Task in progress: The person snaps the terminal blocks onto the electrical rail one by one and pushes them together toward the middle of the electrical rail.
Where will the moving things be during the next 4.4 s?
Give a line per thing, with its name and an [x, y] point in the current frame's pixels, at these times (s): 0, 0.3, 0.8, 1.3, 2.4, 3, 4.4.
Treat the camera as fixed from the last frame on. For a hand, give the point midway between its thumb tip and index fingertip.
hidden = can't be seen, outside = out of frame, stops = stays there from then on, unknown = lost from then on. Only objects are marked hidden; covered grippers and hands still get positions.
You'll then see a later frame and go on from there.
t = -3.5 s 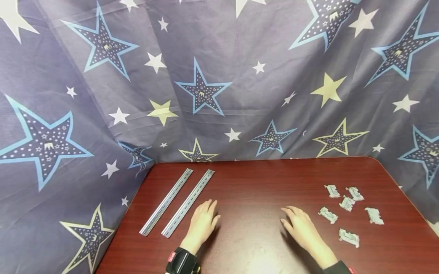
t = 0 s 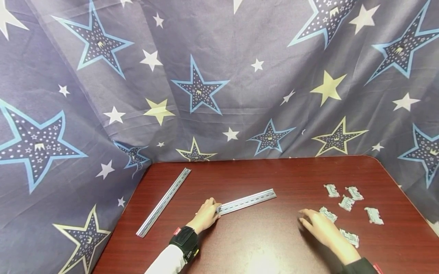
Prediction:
slotted metal rail: [240, 204] [243, 204] [243, 204] [238, 205] [254, 203] [263, 203] [273, 205]
left hand: [213, 210] [215, 209] [206, 211] [203, 212] [217, 205] [226, 204] [231, 205]
right hand: [290, 214] [283, 207] [268, 197] [256, 197] [272, 201] [281, 203] [296, 193]

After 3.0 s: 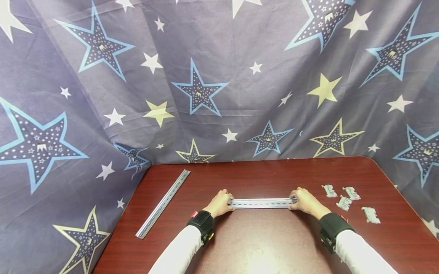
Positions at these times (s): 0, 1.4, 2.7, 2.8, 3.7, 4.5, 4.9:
slotted metal rail: [262, 203] [271, 205] stops
gray terminal block: [329, 190] [329, 190] [328, 190] [328, 190] [325, 188] [318, 190] [309, 190]
right hand: [280, 203] [295, 193] [319, 191] [319, 191] [315, 188] [308, 187] [299, 187]

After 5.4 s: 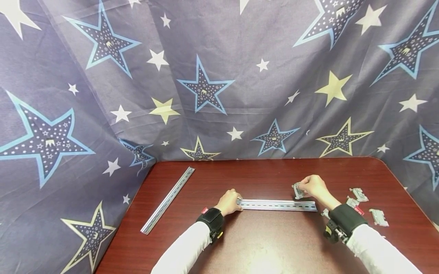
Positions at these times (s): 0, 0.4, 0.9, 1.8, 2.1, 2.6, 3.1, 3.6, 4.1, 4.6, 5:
gray terminal block: [300, 191] [288, 196] [279, 198] [266, 202] [262, 203] [256, 204] [255, 204] stops
right hand: [291, 187] [279, 193] [271, 195] [258, 198] [255, 199] [249, 199] [248, 200] [244, 197] stops

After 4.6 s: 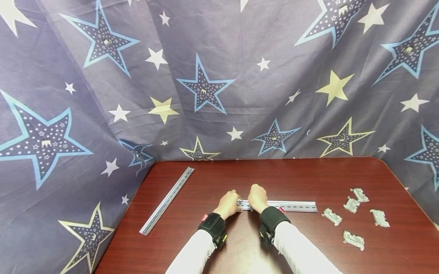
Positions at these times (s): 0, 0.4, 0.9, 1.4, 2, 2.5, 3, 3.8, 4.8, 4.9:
right hand: [244, 193] [244, 195] [249, 197] [261, 194] [277, 192] [293, 193] [307, 197] [317, 207] [319, 214] [319, 213]

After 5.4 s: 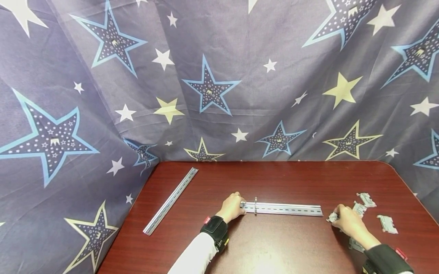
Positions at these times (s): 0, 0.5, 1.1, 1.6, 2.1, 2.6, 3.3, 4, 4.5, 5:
gray terminal block: [335, 219] [334, 222] [334, 223] [326, 221] [312, 215] [301, 211] [283, 208] [271, 208] [268, 208] [266, 208]
right hand: [325, 217] [325, 217] [324, 218] [317, 215] [303, 210] [292, 206] [276, 203] [264, 203] [260, 204] [259, 203]

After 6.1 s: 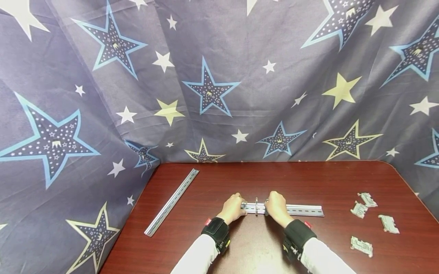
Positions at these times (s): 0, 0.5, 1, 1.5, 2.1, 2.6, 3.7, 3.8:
right hand: [260, 202] [259, 200] [258, 195] [258, 197] [258, 200] [262, 199] [286, 207] [290, 208]

